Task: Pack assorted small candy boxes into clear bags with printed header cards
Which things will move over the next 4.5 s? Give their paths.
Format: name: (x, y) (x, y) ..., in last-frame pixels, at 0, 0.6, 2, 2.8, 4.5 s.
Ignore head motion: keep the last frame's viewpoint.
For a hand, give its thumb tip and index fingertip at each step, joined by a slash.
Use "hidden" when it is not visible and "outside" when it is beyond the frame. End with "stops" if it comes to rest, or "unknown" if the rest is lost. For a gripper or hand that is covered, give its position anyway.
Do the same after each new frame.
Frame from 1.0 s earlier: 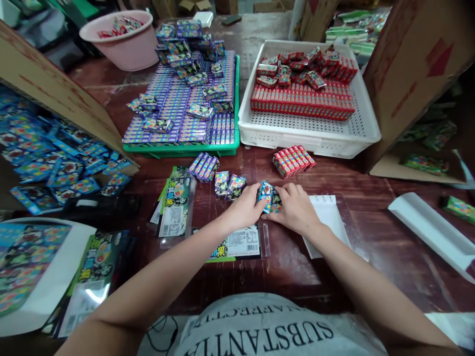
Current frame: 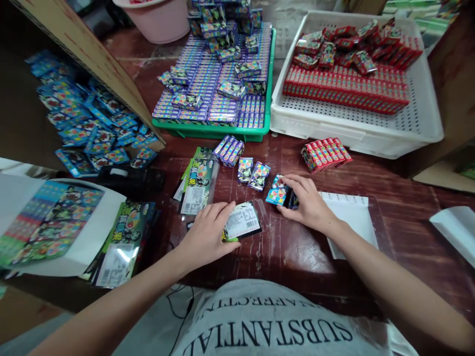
clear bag with printed card: (226, 224) (230, 221) (239, 222) (238, 226) (269, 222)
blue candy box: (278, 191) (264, 212) (268, 217) hidden hidden
purple candy box: (292, 198) (278, 215) (286, 217) (271, 221) hidden
left hand: (236, 240)/(238, 204) (239, 238)/(240, 202) (241, 239)/(246, 205) (246, 242)/(248, 206) (300, 223)/(312, 180)
right hand: (279, 209)/(277, 181) (271, 229)/(260, 201) (290, 235)/(277, 202) (275, 240)/(262, 207) (378, 232)/(357, 208)

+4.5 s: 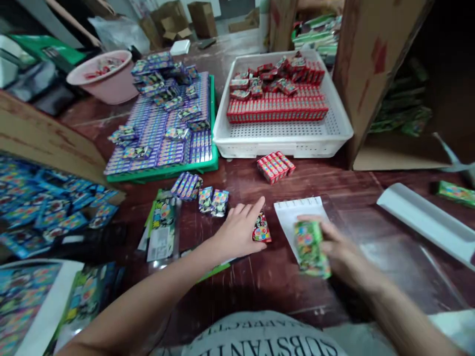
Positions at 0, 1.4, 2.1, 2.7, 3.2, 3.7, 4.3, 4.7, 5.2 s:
clear bag with printed card: (221, 257) (222, 262) (220, 269) (230, 263) (248, 258) (247, 280) (239, 286) (244, 285) (248, 280)
red candy box: (261, 228) (281, 266) (265, 264) (262, 255) hidden hidden hidden hidden hidden
green candy box: (310, 248) (299, 261) (283, 262) (274, 252) (266, 225) hidden hidden hidden hidden
white sticker sheet: (303, 223) (303, 223) (303, 223) (303, 223) (303, 223) (303, 223) (303, 223) (303, 223) (328, 212)
left hand: (263, 244)/(263, 200) (286, 294)/(278, 233) (230, 293)/(231, 247) (240, 283)/(240, 243) (262, 265)/(241, 225) (239, 247)/(238, 239) (235, 246)/(236, 243) (240, 244)/(242, 244) (246, 243)/(246, 243)
right hand: (321, 239)/(301, 218) (301, 281)/(303, 238) (276, 283)/(260, 248) (281, 272)/(266, 235) (274, 247)/(273, 228) (265, 246)/(267, 238) (253, 245)/(255, 245) (260, 245)/(257, 245) (303, 215)/(294, 194)

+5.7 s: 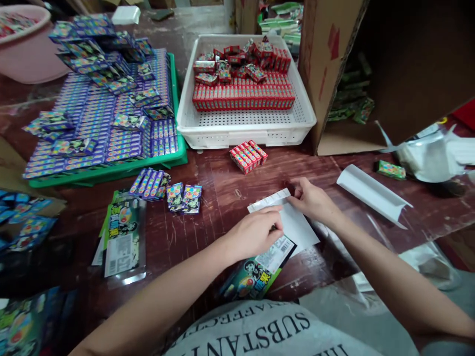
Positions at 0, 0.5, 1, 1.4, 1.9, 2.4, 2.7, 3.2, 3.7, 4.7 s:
clear bag with printed card: (258, 269) (260, 265) (260, 265) (243, 266) (226, 281) (194, 270) (185, 253) (200, 295) (193, 301) (190, 310)
white sticker sheet: (286, 222) (286, 223) (288, 226) (285, 229) (283, 235) stops
left hand: (280, 232)/(281, 234) (282, 233)/(282, 231) (285, 235)/(284, 233) (247, 235)/(250, 230) (233, 244)/(234, 235) (164, 248)/(159, 237) (152, 287)/(131, 261) (192, 270)/(185, 250) (182, 263)/(181, 251) (179, 272)/(184, 269)
right hand: (291, 199)/(290, 184) (286, 189)/(276, 186) (284, 196)/(267, 174) (281, 218)/(274, 172) (244, 237)/(229, 202) (233, 241)/(249, 198) (226, 235)/(257, 192) (217, 256)/(231, 220) (204, 260)/(221, 210) (186, 258)/(183, 221)

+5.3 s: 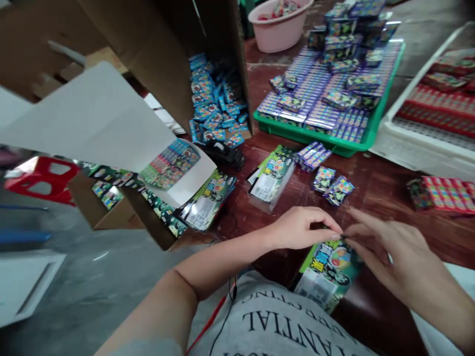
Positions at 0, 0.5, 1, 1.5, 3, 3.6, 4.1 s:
clear bag with printed card: (327, 274) (217, 198) (177, 197) hidden hidden hidden hidden
stack of filled candy bags: (208, 200) (208, 200) (187, 210) (178, 188) hidden hidden hidden
white display box with lid: (169, 166) (169, 166) (169, 166) (180, 173) (173, 165) (193, 165) (193, 165)
clear bag with printed card: (273, 176) (273, 176) (273, 176) (273, 176) (271, 181) (277, 222) (331, 256)
left hand: (340, 239)/(343, 236) (184, 206)/(167, 199) (159, 208)/(155, 201) (151, 183)/(159, 184) (190, 176)/(169, 155) (287, 205)/(286, 199) (347, 269)/(350, 245)

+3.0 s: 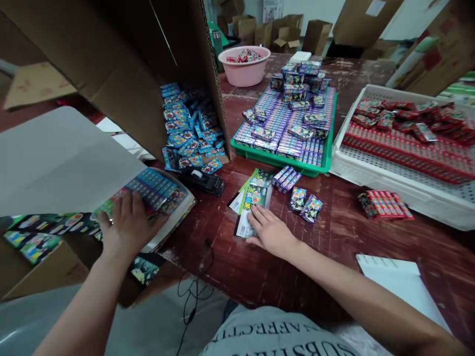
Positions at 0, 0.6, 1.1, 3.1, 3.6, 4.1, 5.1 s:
white display box with lid: (145, 201) (283, 231) stops
clear bag with printed card: (254, 206) (265, 250) (320, 278) (294, 251) stops
bunch of blue candy boxes: hidden hidden hidden hidden (307, 188) (354, 198) (342, 196)
purple candy box: (312, 208) (312, 208) (312, 208) (312, 208) (354, 227) (392, 269) (376, 255)
blue candy box: hidden hidden hidden hidden hidden (356, 217) (370, 248)
left hand: (166, 212)/(140, 191) (273, 232)/(271, 225) (337, 292)/(334, 265) unknown
right hand: (248, 239)/(250, 214) (276, 268)/(269, 244) (358, 280)/(350, 280) (318, 211)/(330, 181) (348, 233)/(361, 222) (386, 275)/(412, 267) (409, 283)/(412, 245)

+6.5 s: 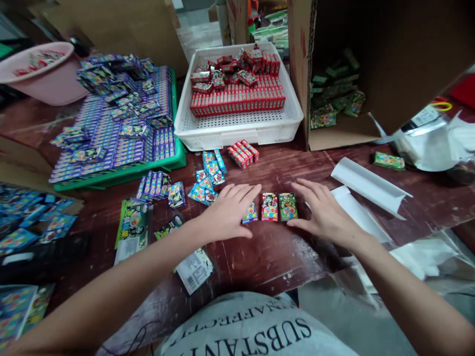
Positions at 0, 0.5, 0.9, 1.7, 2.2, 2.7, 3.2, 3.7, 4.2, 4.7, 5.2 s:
clear bag with printed card: (186, 257) (190, 270) (186, 269) (186, 265) (180, 269) (193, 259) (193, 257) (200, 252) (201, 253) (200, 253) (204, 254)
purple candy box: (250, 212) (250, 212) (250, 212) (250, 212) (241, 251) (229, 245) (231, 244) hidden hidden hidden hidden
blue candy box: (227, 213) (227, 213) (227, 213) (227, 213) (216, 262) (211, 250) hidden hidden hidden hidden hidden
red candy box: (269, 207) (268, 208) (267, 207) (267, 207) (267, 207) (267, 207) (267, 207) (266, 203) (242, 246) (241, 234) (239, 241)
green candy box: (288, 207) (282, 212) (290, 214) (277, 222) (273, 223) (273, 223) (273, 223) (273, 219) (245, 247) (245, 239) (244, 248)
left hand: (251, 236)/(261, 189) (184, 288)/(208, 254) (196, 285)/(209, 250) (197, 281)/(199, 241) (193, 292)/(188, 246) (207, 276)/(199, 236) (211, 276)/(209, 234) (220, 265)/(213, 229) (221, 273)/(219, 230) (221, 269)/(214, 230) (225, 269)/(219, 229)
right hand: (290, 221)/(291, 186) (277, 226)/(269, 190) (289, 219)/(293, 208) (273, 234)/(276, 202) (238, 272)/(217, 250) (224, 274)/(210, 235) (238, 259)/(223, 240) (267, 231)/(259, 197) (243, 263)/(228, 241) (242, 256)/(236, 230) (260, 271)/(243, 229)

